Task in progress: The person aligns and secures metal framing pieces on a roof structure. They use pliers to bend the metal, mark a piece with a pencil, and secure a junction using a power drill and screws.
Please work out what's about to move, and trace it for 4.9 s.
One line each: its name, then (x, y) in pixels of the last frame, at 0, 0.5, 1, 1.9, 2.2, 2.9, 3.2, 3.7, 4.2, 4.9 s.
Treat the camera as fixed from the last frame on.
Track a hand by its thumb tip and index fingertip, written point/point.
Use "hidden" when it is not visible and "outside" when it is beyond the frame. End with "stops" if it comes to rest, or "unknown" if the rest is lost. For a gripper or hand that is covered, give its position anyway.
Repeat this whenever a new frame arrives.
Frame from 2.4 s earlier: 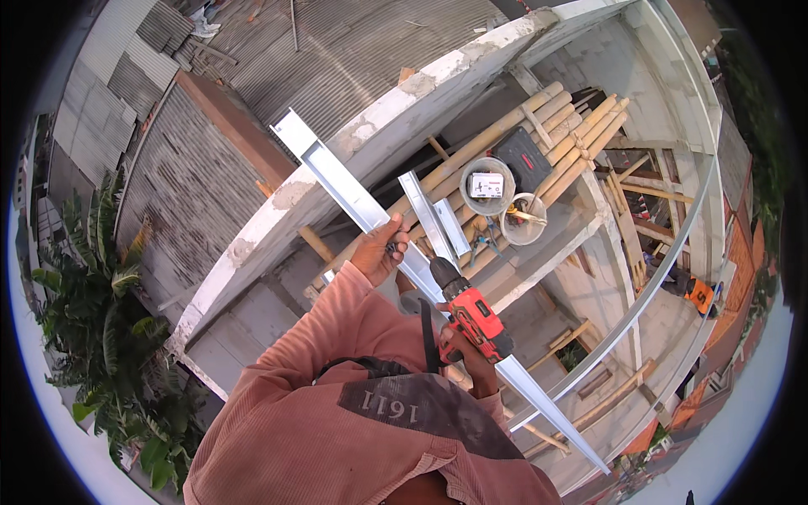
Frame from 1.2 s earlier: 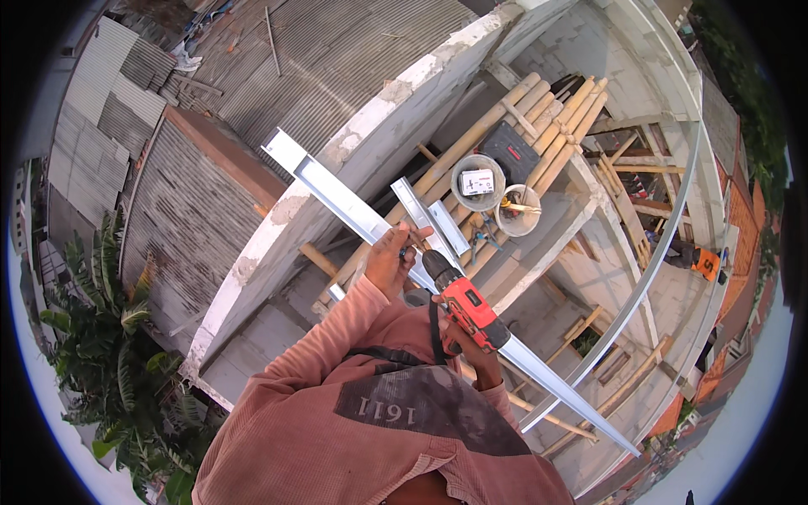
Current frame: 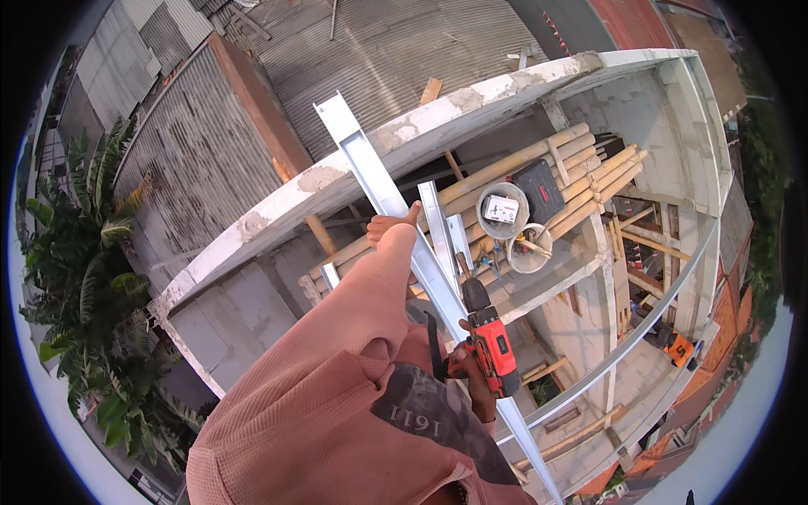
red and black cordless drill: (490, 345) (501, 344) (500, 310) (466, 262) (435, 259) (445, 255) (445, 253) (447, 258) (446, 179) (394, 140)
long silver metal channel: (433, 278) (422, 275) (414, 264) (408, 258) (392, 236) (380, 199) (391, 219) (397, 223) (403, 232) (404, 232)
left hand: (421, 207)/(382, 226) (406, 225)/(376, 227) (411, 251)/(395, 233) (408, 251)/(393, 228) (408, 251)/(391, 234) (401, 187)/(357, 205) (381, 167)/(332, 164) (385, 178)/(344, 163) (389, 180)/(347, 167) (392, 179)/(349, 166)
right hand: (457, 352)/(462, 334) (470, 347)/(475, 325) (467, 315)/(476, 291) (448, 263)/(475, 239) (424, 265)/(452, 238) (430, 257)/(459, 240) (428, 257)/(454, 236) (430, 260)/(448, 241) (434, 205)/(432, 194) (396, 168)/(389, 160)

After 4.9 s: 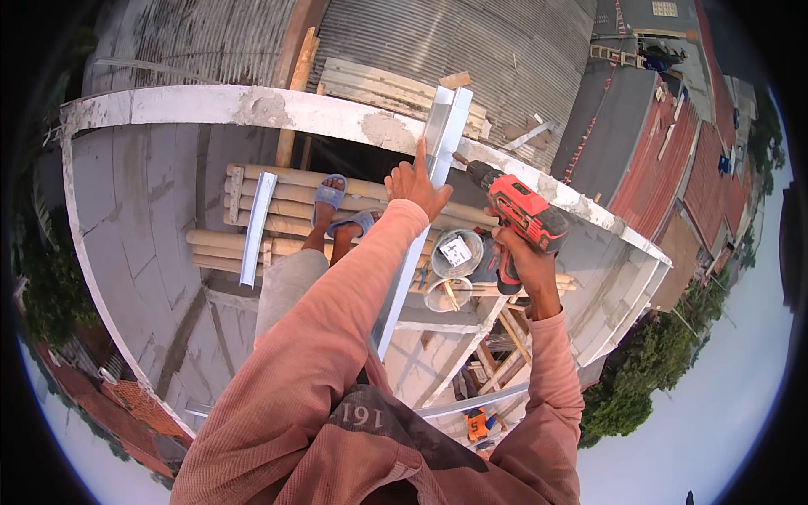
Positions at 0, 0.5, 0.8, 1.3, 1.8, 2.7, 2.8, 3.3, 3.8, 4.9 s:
red and black cordless drill: (520, 208) (523, 201) (523, 194) (524, 194) (522, 186) (520, 179) (521, 178) (522, 181) (519, 183) (511, 182)
right hand: (499, 233)/(493, 212) (501, 227)/(495, 205) (501, 222)/(497, 200) (502, 222)/(499, 198) (502, 216)/(499, 194) (505, 211)/(505, 192) (505, 211)/(504, 191) (508, 214)/(508, 189) (504, 214)/(506, 191) (502, 211)/(500, 185)

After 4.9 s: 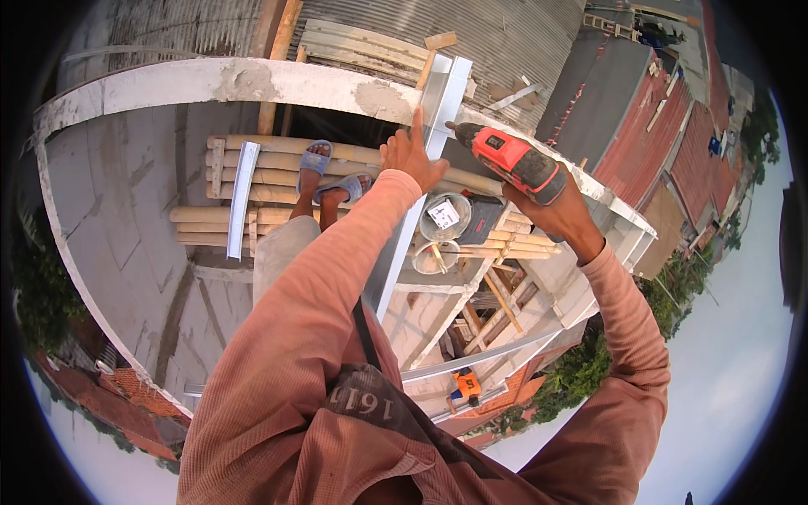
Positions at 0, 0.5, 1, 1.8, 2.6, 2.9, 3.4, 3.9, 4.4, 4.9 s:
red and black cordless drill: (515, 160) (507, 162) (500, 162) (509, 160) (490, 261) (427, 288) (432, 253) (440, 230) (432, 236) (434, 236)
long silver metal channel: (410, 220) (410, 220) (408, 222) (410, 224) (404, 213) (399, 217) (398, 220) (405, 351) (374, 323) (373, 320)
left hand: (440, 166)/(415, 110) (440, 166)/(415, 110) (444, 164)/(415, 109) (442, 166)/(415, 110) (436, 162)/(406, 110) (434, 160)/(405, 107) (430, 155)/(400, 104) (418, 104)/(377, 64) (415, 91)/(393, 41) (415, 89)/(416, 51)
right hand: (504, 190)/(503, 163) (505, 194)/(503, 144) (508, 190)/(495, 137) (498, 190)/(495, 132) (466, 256)/(474, 246) (410, 282)/(416, 277) (416, 254)/(415, 245) (427, 236)/(424, 221) stops

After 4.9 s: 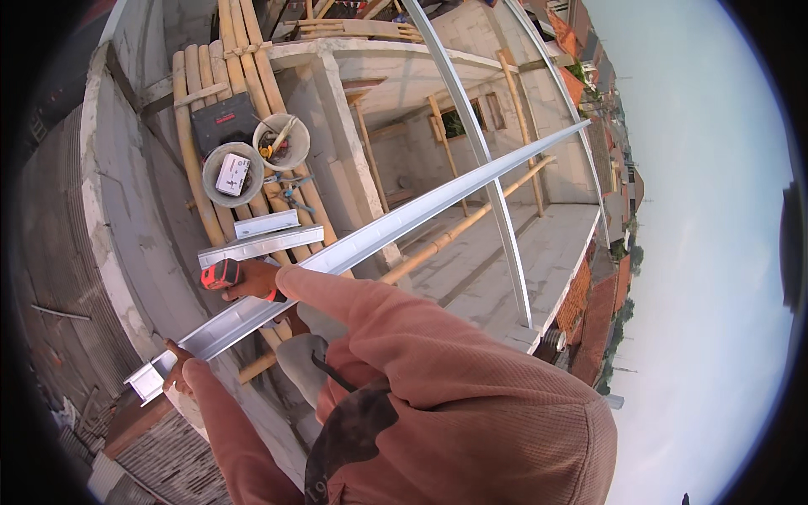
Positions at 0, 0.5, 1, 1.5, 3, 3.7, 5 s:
red and black cordless drill: (226, 275) (231, 274) (245, 265) (252, 260) (272, 342) (263, 320) (279, 298)
long silver metal channel: (353, 249) (349, 253) (251, 314) (251, 314) (251, 314) (251, 314) (356, 249)
handful of small screws: hidden hidden (229, 389) (229, 357) (230, 350) (220, 353) hidden
left hand: (167, 342)/(155, 367) (164, 363)/(180, 383) (214, 390)/(210, 383) (205, 354)/(217, 349) (209, 341)/(213, 335) (191, 355)/(192, 335) (195, 307)/(207, 360)
right hand: (228, 301)/(219, 286) (229, 302)/(229, 293) (241, 286)/(238, 277) (257, 284)/(250, 275) (286, 350)/(244, 328) (274, 350)/(256, 338) (282, 330)/(277, 319)

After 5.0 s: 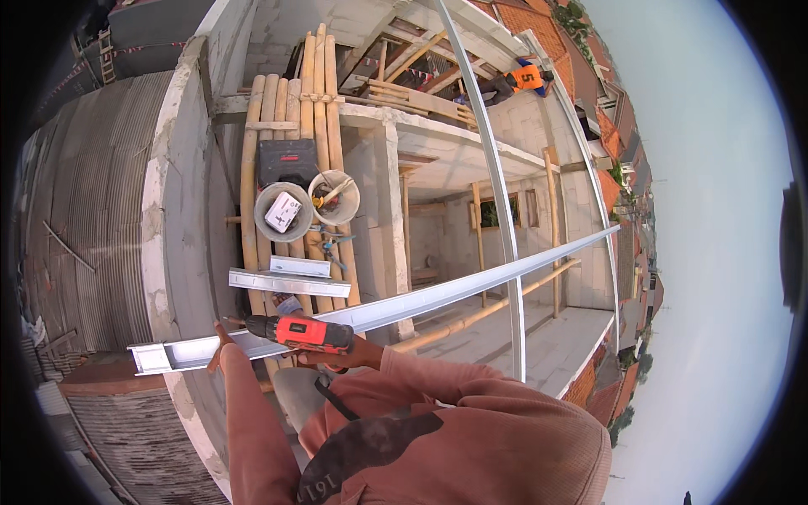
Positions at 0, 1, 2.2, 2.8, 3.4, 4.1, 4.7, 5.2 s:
red and black cordless drill: (308, 333) (312, 330) (266, 319) (149, 341) (136, 347) (142, 353) (137, 358) (141, 360)
long silver metal channel: (379, 312) (376, 313) (281, 339) (247, 325) (254, 312) stops
left hand: (216, 314)/(210, 363) (217, 323)/(210, 371) (235, 342)/(229, 350) (241, 334)/(228, 338) (261, 328)/(248, 335) stops
right hand: (303, 360)/(300, 350) (305, 355)/(298, 341) (273, 348)/(263, 337) (170, 358)/(160, 351) (159, 361)/(151, 354) (164, 362)/(161, 358) (154, 364)/(145, 356) (155, 361)/(145, 362)

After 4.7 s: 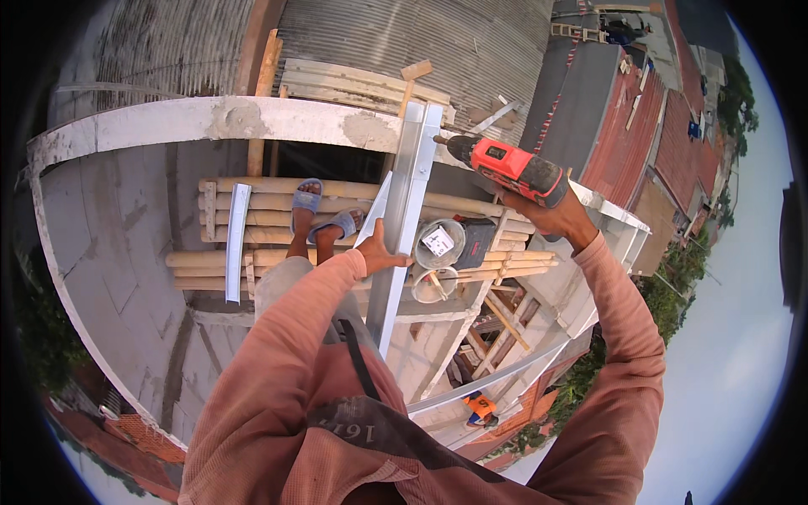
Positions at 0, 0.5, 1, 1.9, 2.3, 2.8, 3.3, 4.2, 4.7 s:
red and black cordless drill: (511, 169) (506, 172) (505, 174) (502, 175) stops
right hand: (503, 199)/(502, 174) (502, 200)/(497, 170) (496, 208)/(494, 147) (494, 209)/(490, 140) (500, 203)/(487, 139) (502, 199)/(484, 143) (504, 195)/(483, 140) (498, 189)/(480, 141) (518, 183)/(485, 136)

